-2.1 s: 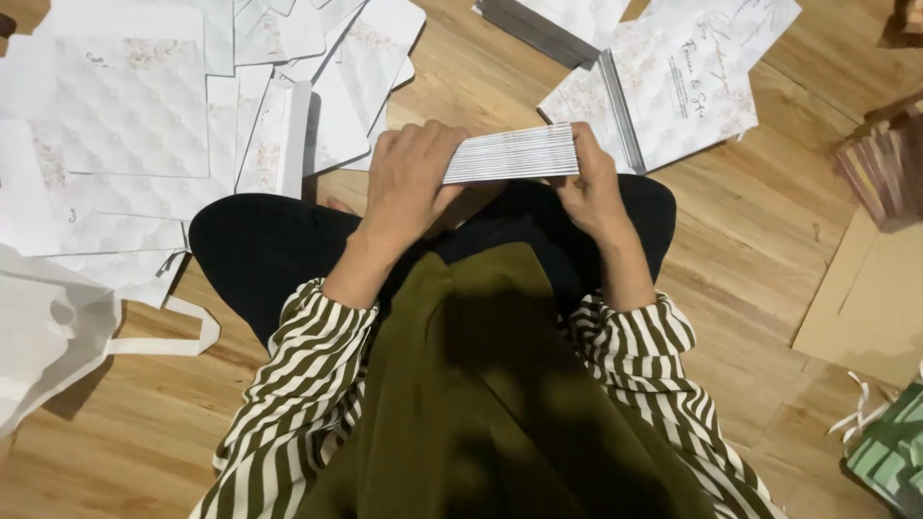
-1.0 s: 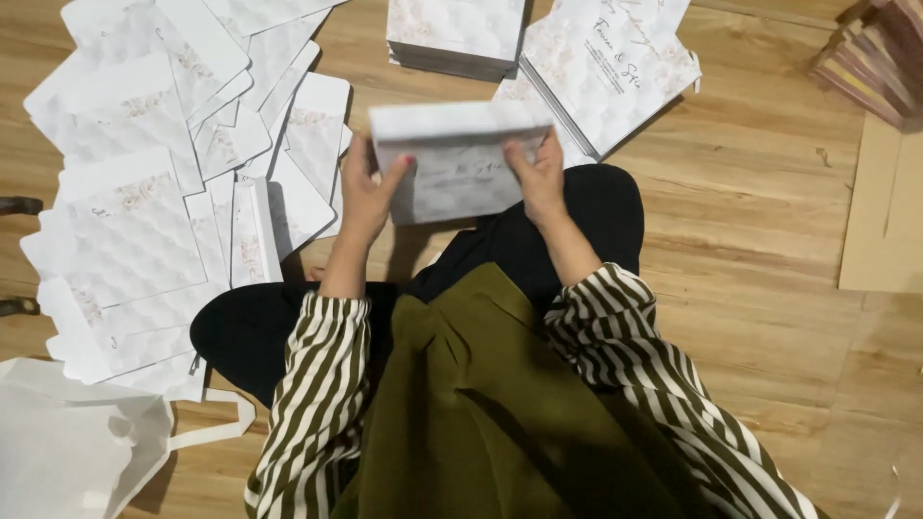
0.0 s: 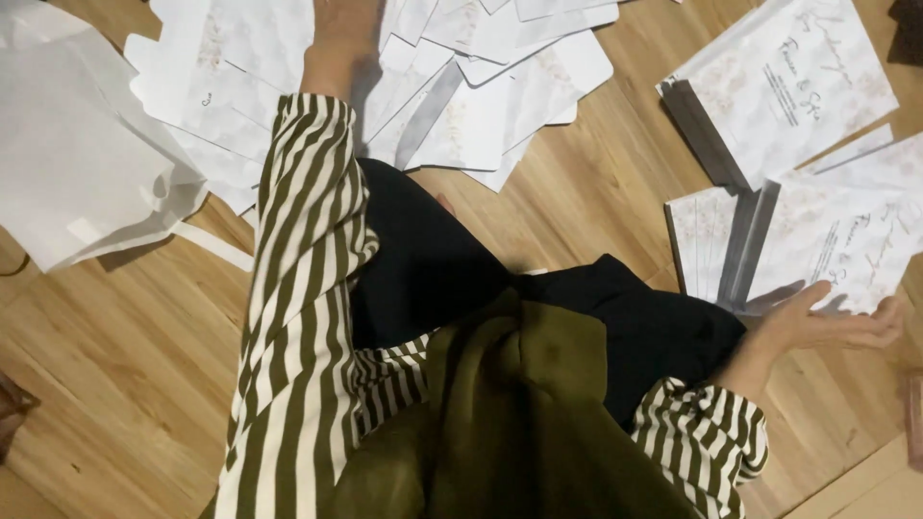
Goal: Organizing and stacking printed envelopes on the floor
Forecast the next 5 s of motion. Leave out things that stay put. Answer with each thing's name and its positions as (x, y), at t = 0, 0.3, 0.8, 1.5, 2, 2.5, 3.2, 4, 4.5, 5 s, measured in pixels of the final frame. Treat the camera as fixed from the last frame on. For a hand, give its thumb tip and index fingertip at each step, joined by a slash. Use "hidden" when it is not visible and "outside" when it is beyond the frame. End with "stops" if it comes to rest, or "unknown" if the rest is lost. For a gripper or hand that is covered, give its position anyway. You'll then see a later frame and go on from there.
thick stack of printed invitation envelopes: (834, 248) (825, 300) stops
white floral envelope: hidden (353, 41) (447, 64) (704, 239) (681, 232) (613, 220) (656, 216) (656, 216) hidden hidden
white floral envelope: hidden hidden hidden (394, 106) (394, 106) (394, 106) (356, 132) (645, 237) (648, 211) (618, 223)
white floral envelope: (411, 123) (411, 123) (411, 123) (411, 123) (411, 123) (411, 123) (411, 123) (411, 123) (411, 123) (456, 124)
left hand: (378, 5)/outside (355, 41)/outside (432, 12)/(411, 9) (648, 197)/(647, 173) (630, 188)/(636, 137) (407, 133)/(428, 74) (360, 108)/(361, 91) (613, 239)/(608, 176) (587, 203)/(595, 157) (482, 115)/(475, 119)
right hand: (836, 279)/(904, 315) (775, 301)/(825, 306) (633, 255)/(664, 230) (707, 255)/(726, 231) (697, 253)/(722, 243) (627, 250)/(666, 233) (642, 251)/(660, 241) (637, 265)/(647, 261) (638, 255)/(667, 246) (631, 265)/(660, 250)

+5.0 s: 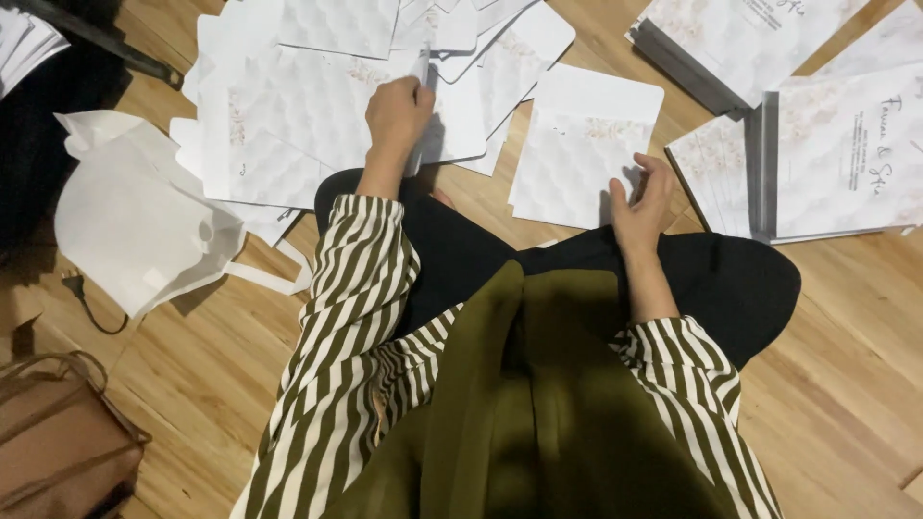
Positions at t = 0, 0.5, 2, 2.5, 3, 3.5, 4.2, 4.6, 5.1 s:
white floral envelope: (411, 115) (596, 140) hidden hidden hidden hidden hidden hidden hidden
white floral envelope: (325, 123) (325, 123) (601, 129) (578, 153) (578, 153) (578, 153) (578, 153) hidden hidden
white floral envelope: (267, 151) (267, 151) (267, 151) (267, 151) (251, 140) (385, 63) (586, 145) (581, 158) (581, 158)
left hand: (420, 94)/(419, 101) (558, 81)/(590, 113) (678, 124)/(651, 37) (288, 108)/(229, 83) (293, 161)/(232, 158) (350, 49)/(346, 36) (566, 117)/(566, 84) (463, 83)/(451, 42) (295, 159)/(259, 180)
right hand: (614, 184)/(637, 158) (604, 181)/(620, 167) (635, 198)/(642, 166) (615, 190)/(652, 168) (606, 191)/(642, 163) (612, 189)/(634, 158) (609, 188)/(608, 188) (630, 189)/(678, 165) (608, 192)/(645, 171)

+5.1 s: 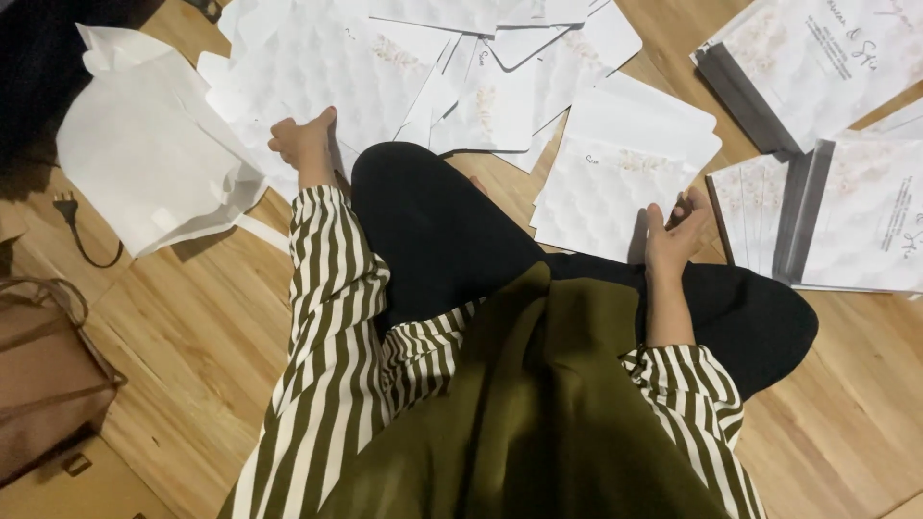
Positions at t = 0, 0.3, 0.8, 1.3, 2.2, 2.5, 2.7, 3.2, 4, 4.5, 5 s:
white floral envelope: (346, 87) (352, 79) (362, 18) (660, 160) (649, 173) (649, 173) (649, 173) (649, 173) hidden hidden hidden
white floral envelope: hidden hidden hidden hidden hidden outside outside outside (634, 160) stops
white floral envelope: hidden hidden hidden hidden hidden hidden hidden hidden (347, 74) (348, 75) (361, 57)
left hand: (331, 109)/(289, 123) (325, 104)/(284, 109) (394, 74)/(343, 55) (541, 153)/(524, 148) (605, 105)/(609, 80) (653, 31)/outside (679, 16)/outside outside (396, 43)/(360, 6) (346, 101)/(309, 35) (322, 33)/(288, 29)
right hand: (650, 207)/(692, 193) (653, 208)/(682, 192) (659, 195)/(675, 174) (688, 213)/(698, 195) (688, 215)/(736, 198) (697, 210)/(729, 190) (695, 200)/(712, 187) (716, 196)/(743, 173) (674, 201)/(701, 187) (660, 197)/(688, 182) (663, 200)/(689, 185)

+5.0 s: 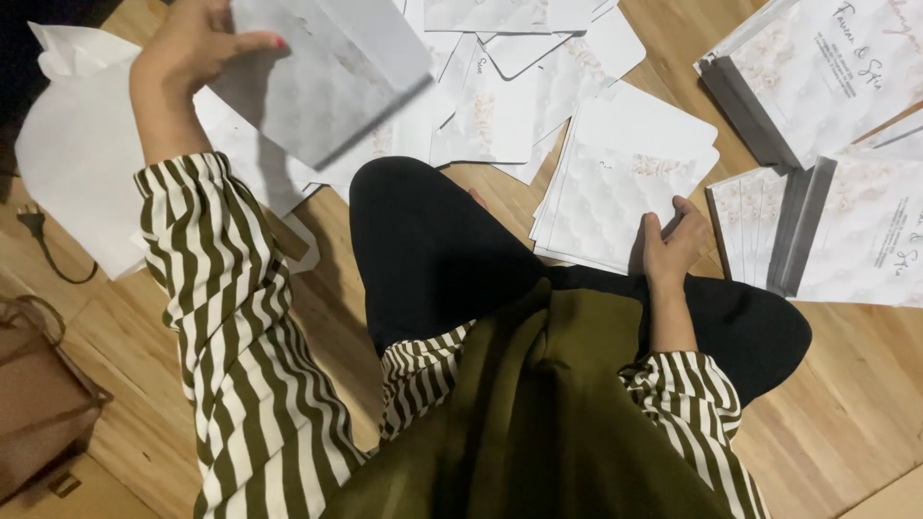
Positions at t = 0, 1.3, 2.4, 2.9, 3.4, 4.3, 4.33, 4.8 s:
white floral envelope: (325, 72) (687, 178) hidden hidden hidden hidden hidden hidden
stack of open-flap white envelopes: hidden (607, 271) (645, 197) (637, 172) (638, 154) stops
white floral envelope: hidden hidden hidden hidden hidden (348, 106) (348, 106) (392, 116)
left hand: (279, 45)/(240, 41) (607, 173)/(612, 143) (624, 214)/(607, 122) (596, 202)/(591, 142) (602, 191)/(589, 149) (315, 123)/(275, 49) (313, 122)/(276, 52) (360, 134)/(333, 80)
right hand: (651, 218)/(678, 202) (697, 246)/(692, 226) (673, 227)/(742, 197) (659, 213)/(704, 194) (667, 211)/(715, 192) (640, 216)/(679, 191) stops

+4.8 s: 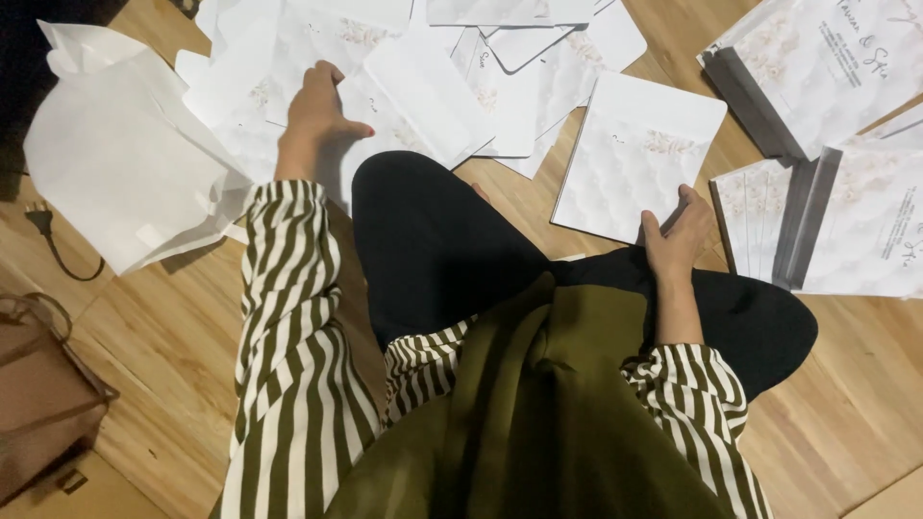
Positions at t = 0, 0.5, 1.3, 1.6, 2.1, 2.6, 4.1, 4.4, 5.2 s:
white floral envelope: (397, 115) (334, 84) (514, 84) (608, 135) (594, 122) (586, 148) (643, 138) (672, 149) hidden
white floral envelope: hidden hidden hidden hidden hidden (627, 39) (433, 5) (580, 104) (632, 162)
white floral envelope: hidden hidden hidden (436, 77) (436, 77) (436, 77) (436, 77) (436, 77) (384, 93)
left hand: (365, 134)/(338, 80) (303, 79)/(259, 37) (461, 69)/(456, 35) (558, 132)/(570, 127) (530, 100)/(528, 102) (518, 100)/(513, 103) (370, 41)/(356, 37) (511, 104)/(495, 88) (363, 104)/(320, 99)
right hand: (648, 216)/(685, 190) (648, 219)/(682, 193) (652, 190)/(680, 157) (607, 184)/(673, 160) (603, 194)/(631, 183) (627, 201)/(640, 203) (728, 183)/(715, 180) (729, 189)/(727, 179) (636, 214)/(653, 187)

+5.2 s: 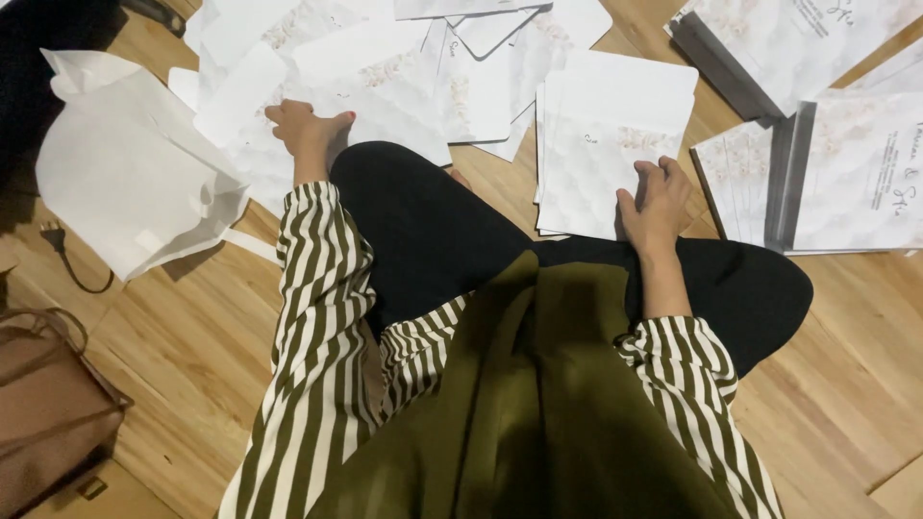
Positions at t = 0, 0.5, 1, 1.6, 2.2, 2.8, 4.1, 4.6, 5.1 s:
white floral envelope: (368, 101) (386, 60) (618, 151) (637, 143) hidden hidden hidden hidden hidden
white floral envelope: (473, 94) (473, 94) (482, 87) (525, 48) (581, 112) (574, 163) stops
white floral envelope: hidden hidden (305, 126) (305, 126) (305, 126) (279, 144) (290, 59) (586, 100) (612, 133)
white floral envelope: hidden hidden hidden hidden hidden hidden hidden (345, 51) (418, 13)
left hand: (350, 114)/(309, 112) (308, 15)/outside (493, 131)/(503, 96) (535, 69)/(512, 71) (537, 35)/(497, 57) (296, 181)/(259, 194) (266, 78)/(241, 64) (538, 123)/(533, 109) (372, 44)/(339, 11)
right hand: (623, 197)/(638, 168) (624, 181)/(638, 156) (650, 195)/(670, 176) (582, 189)/(606, 158) (652, 169)/(668, 143) (628, 181)/(645, 167) (636, 186)/(639, 171) (620, 176)/(632, 165) (660, 196)/(667, 178)

